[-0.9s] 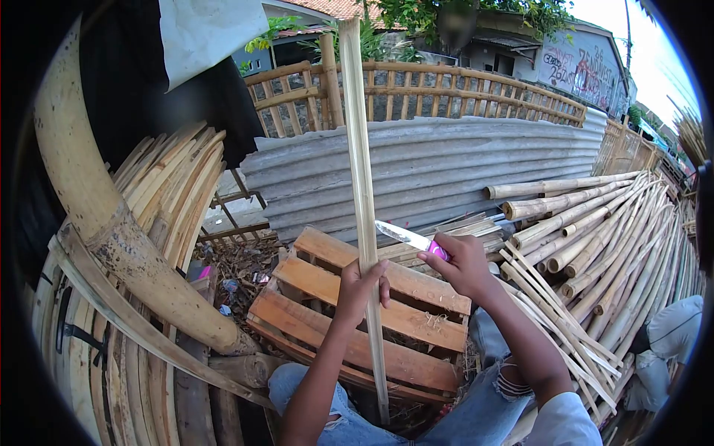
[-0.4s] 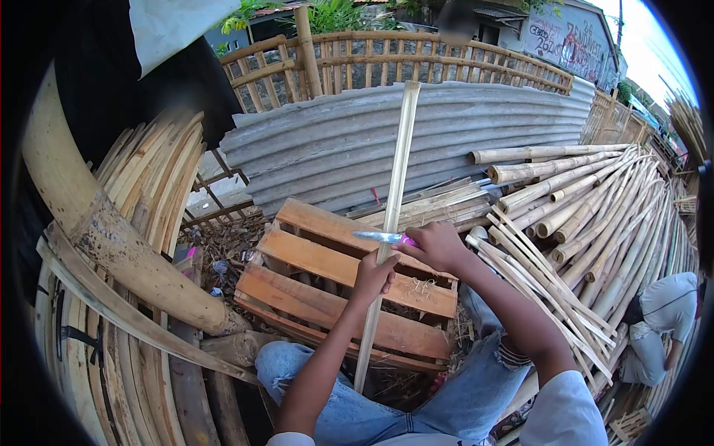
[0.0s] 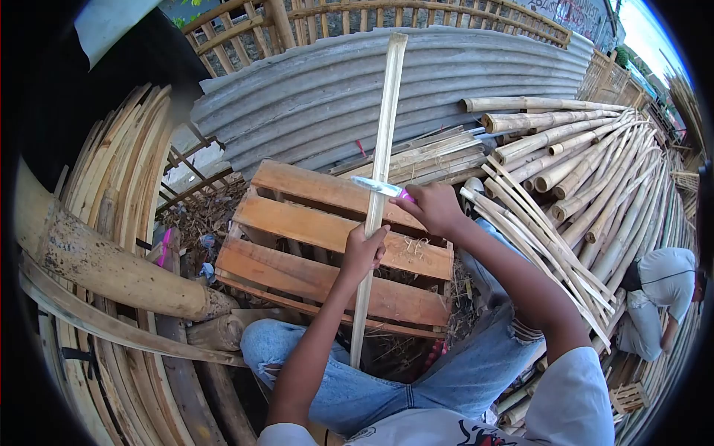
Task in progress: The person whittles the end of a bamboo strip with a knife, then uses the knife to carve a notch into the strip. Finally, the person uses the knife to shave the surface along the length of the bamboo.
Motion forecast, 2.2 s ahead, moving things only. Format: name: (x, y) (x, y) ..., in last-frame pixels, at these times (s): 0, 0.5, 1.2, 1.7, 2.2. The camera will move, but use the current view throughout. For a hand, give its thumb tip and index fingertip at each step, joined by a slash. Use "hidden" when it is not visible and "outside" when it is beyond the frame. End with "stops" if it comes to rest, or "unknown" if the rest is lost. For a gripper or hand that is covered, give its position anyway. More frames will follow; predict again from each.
knife with pink handle: (396, 192) (389, 211) (393, 203) (395, 174) (390, 222)
right hand: (393, 202)/(413, 203) (390, 220)/(413, 214) (392, 206)/(418, 206) (392, 182)/(416, 192) (392, 228)/(417, 218)

